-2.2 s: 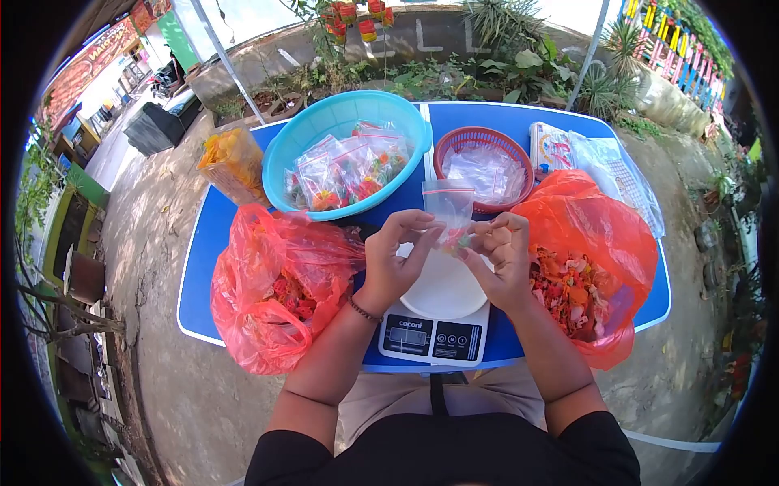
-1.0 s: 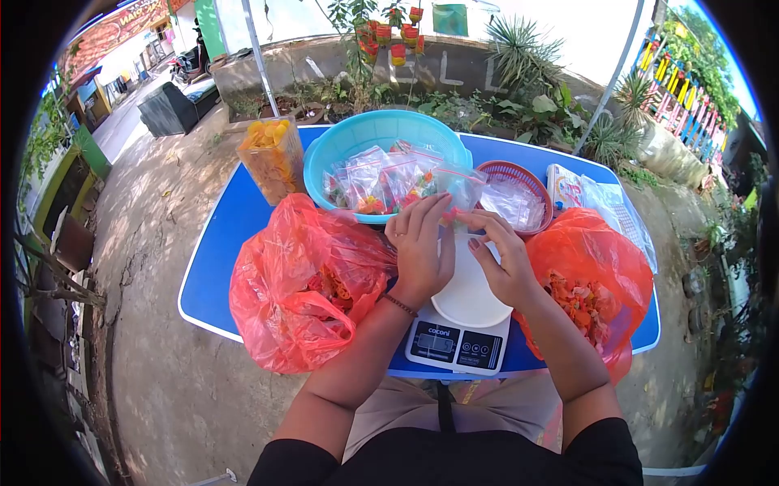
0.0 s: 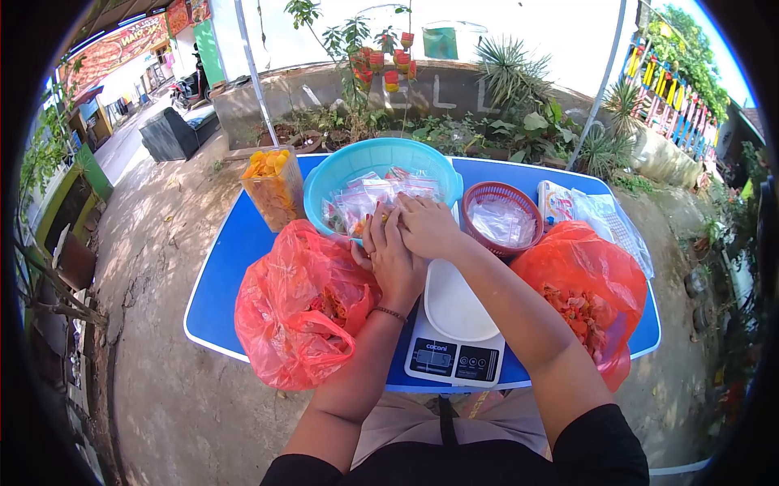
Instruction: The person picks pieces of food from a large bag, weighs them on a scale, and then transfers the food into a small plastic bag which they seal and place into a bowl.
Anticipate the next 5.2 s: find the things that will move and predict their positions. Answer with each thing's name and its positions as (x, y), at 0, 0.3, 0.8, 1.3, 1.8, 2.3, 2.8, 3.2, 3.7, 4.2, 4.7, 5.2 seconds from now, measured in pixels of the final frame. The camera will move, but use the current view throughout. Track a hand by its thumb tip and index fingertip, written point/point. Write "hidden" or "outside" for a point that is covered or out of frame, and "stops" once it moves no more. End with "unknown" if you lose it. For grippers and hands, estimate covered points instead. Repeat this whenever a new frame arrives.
pale green snack piece: hidden hidden hidden hidden hidden hidden hidden hidden hidden hidden (545, 320) (527, 325)
left hand: (420, 242)/(396, 209) (439, 253)/(437, 219) (557, 335)/(567, 322) (531, 330)/(535, 331) (525, 330)/(527, 334) (530, 320)/(536, 322) (531, 325)/(539, 328) (538, 325)/(535, 327) (569, 327)/(559, 330) (529, 322)/(536, 320) (544, 319)/(545, 318) (520, 326)/(532, 317)
right hand: (396, 227)/(397, 201) (441, 244)/(438, 217) (592, 315)/(588, 299) (571, 345)/(571, 334) (563, 343)/(566, 334) (569, 343)/(576, 336) (563, 350)/(567, 345) (561, 352)/(567, 346) (561, 348)/(560, 338) (558, 348)/(556, 337) (538, 331)/(539, 325) (545, 321)/(542, 314)

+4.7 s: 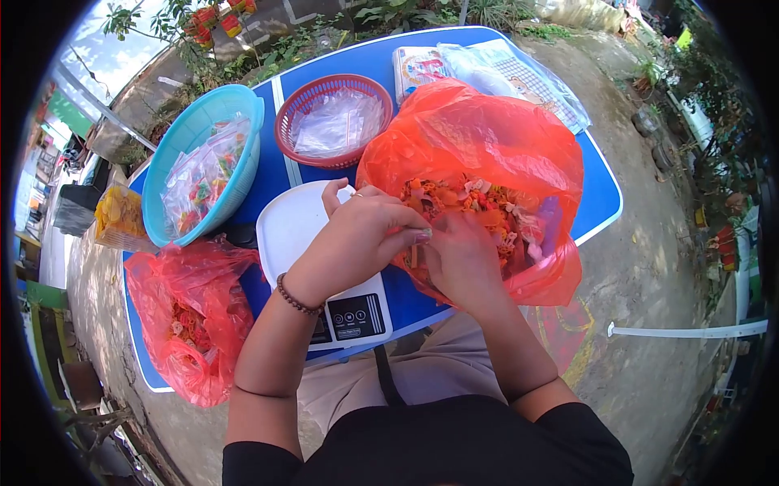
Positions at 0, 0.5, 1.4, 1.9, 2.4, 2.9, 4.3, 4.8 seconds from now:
pale green snack piece: (428, 232) (394, 254) (319, 276) stops
yellow snack piece: hidden (417, 235) (331, 245) stops
left hand: (414, 239)/(419, 236) (372, 268)/(379, 254) (286, 246)/(299, 227) (361, 257)/(372, 241) (443, 256)/(448, 246) (428, 234)/(441, 221) (390, 253)/(407, 235) (315, 249)/(323, 235)
right hand: (429, 247)/(427, 237) (423, 239)/(414, 231) (333, 257)/(329, 246) (390, 262)/(391, 257) (499, 225)/(498, 209) (464, 229)/(464, 216) (452, 265)/(448, 257) (383, 247)/(381, 244)

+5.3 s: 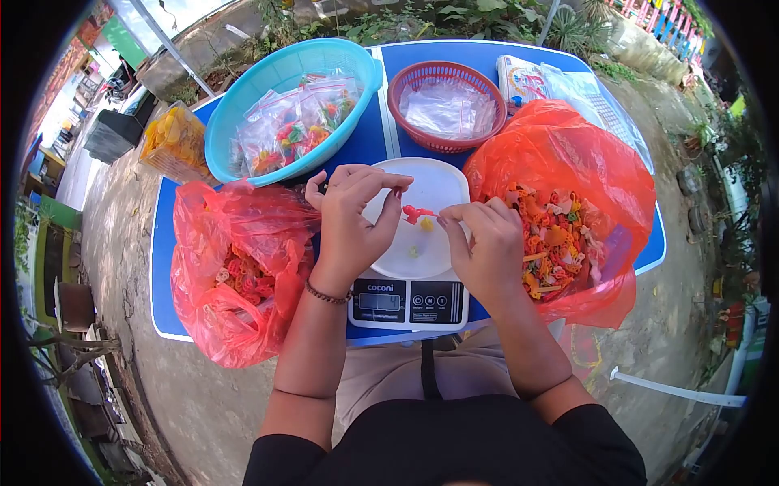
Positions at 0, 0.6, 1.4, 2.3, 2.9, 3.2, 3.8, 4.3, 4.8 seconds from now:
small clear zip bag: hidden hidden hidden hidden hidden hidden (452, 119) (460, 116) (449, 141)
left hand: (390, 195)/(408, 186) (475, 242)/(487, 233) (506, 266)/(508, 260) (514, 221)/(532, 217) (413, 213)/(430, 202) (400, 207)/(414, 192) (433, 144)/(443, 127) (454, 124)/(452, 101) (439, 131)/(433, 124)
right hand: (447, 222)/(447, 219) (549, 240)/(549, 232) (572, 266)/(569, 253) (544, 259)/(548, 246) (446, 241)/(447, 230) (450, 222)/(449, 210) (481, 116)/(469, 104) (467, 107)/(464, 88) (475, 129)/(470, 118)

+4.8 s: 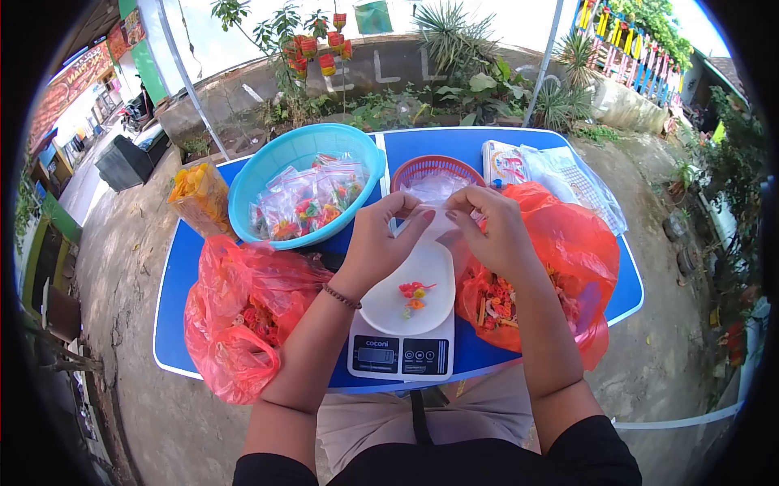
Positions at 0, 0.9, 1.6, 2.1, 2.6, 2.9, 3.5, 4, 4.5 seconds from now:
small clear zip bag: (436, 224) (411, 269) (408, 280) (402, 278) (388, 264) (391, 265) (399, 274) (371, 256) (402, 276)
yellow snack piece: (419, 293) (419, 293) (419, 293) (419, 293) (419, 293) (419, 293) (419, 293) (419, 293) (429, 263)
pink-red snack piece: (410, 288) hidden hidden hidden (409, 291) (413, 282) (423, 263) hidden hidden
left hand: (428, 215)/(424, 210) (409, 283)/(407, 246) (422, 297)/(410, 256) (418, 290)/(407, 247) (404, 268)/(384, 232) (407, 270)/(390, 235) (419, 282)/(404, 244) (389, 260)/(366, 221) (420, 287)/(406, 247)
right hand: (456, 214)/(452, 205) (423, 284)/(420, 276) (415, 313)/(412, 284) (407, 313)/(408, 282) (421, 293)/(419, 282) (424, 280)/(421, 271) (430, 265)/(442, 258) (433, 281)/(425, 269) (434, 267)/(437, 260)

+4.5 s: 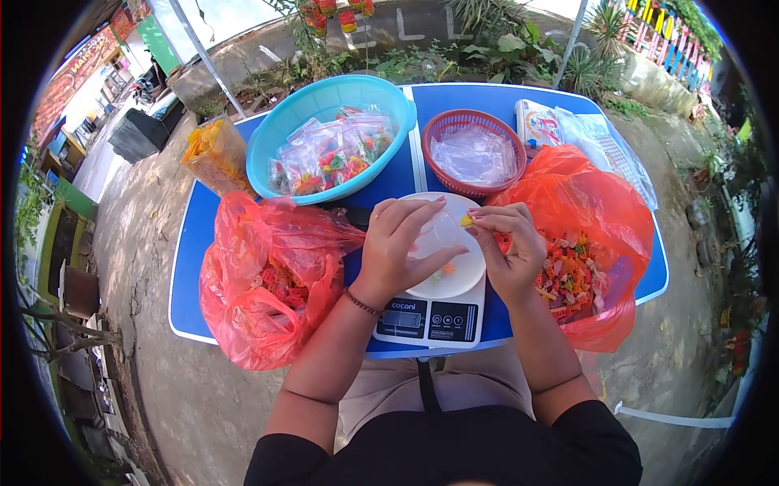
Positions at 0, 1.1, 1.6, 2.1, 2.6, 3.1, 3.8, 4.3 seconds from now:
small clear zip bag: (436, 234) (424, 220) (431, 230) (440, 232) (454, 235) (457, 235) (454, 240) (459, 214)
orange snack piece: (448, 269) (448, 269) (473, 217) hidden hidden hidden hidden hidden
left hand: (454, 248)/(442, 203) (444, 235)/(421, 188) (453, 243)/(436, 199) (454, 248)/(443, 205) (435, 226)/(434, 210) (435, 224)/(432, 221) (441, 232)/(435, 227) (435, 227)/(434, 210)
right hand: (471, 226)/(476, 219) (468, 246)/(460, 235) (483, 217)/(481, 211) (459, 239)/(451, 230) (474, 223)/(476, 217) (471, 227)/(475, 222) (466, 234)/(472, 233) (481, 217)/(488, 209)

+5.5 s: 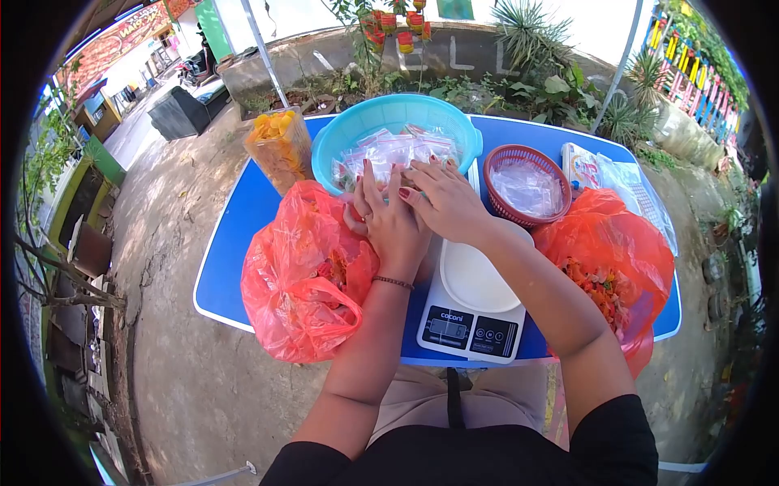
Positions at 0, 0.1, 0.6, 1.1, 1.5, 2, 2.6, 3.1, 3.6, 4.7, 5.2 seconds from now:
left hand: (415, 195)/(396, 167) (418, 195)/(399, 168) (428, 205)/(420, 173) (572, 297)/(589, 261) (561, 295)/(570, 284) (553, 301)/(575, 251) (544, 300)/(569, 261) (552, 304)/(567, 294) (570, 304)/(580, 287) (562, 290)/(570, 289) (494, 259)/(496, 257)
right hand: (407, 193)/(408, 171) (405, 192)/(408, 173) (434, 199)/(430, 171) (599, 283)/(600, 258) (594, 329)/(595, 309) (570, 269)/(576, 242) (609, 310)/(608, 298) (596, 317)/(600, 307) (586, 321)/(589, 303) (582, 318)/(588, 308) (535, 278)/(534, 267)

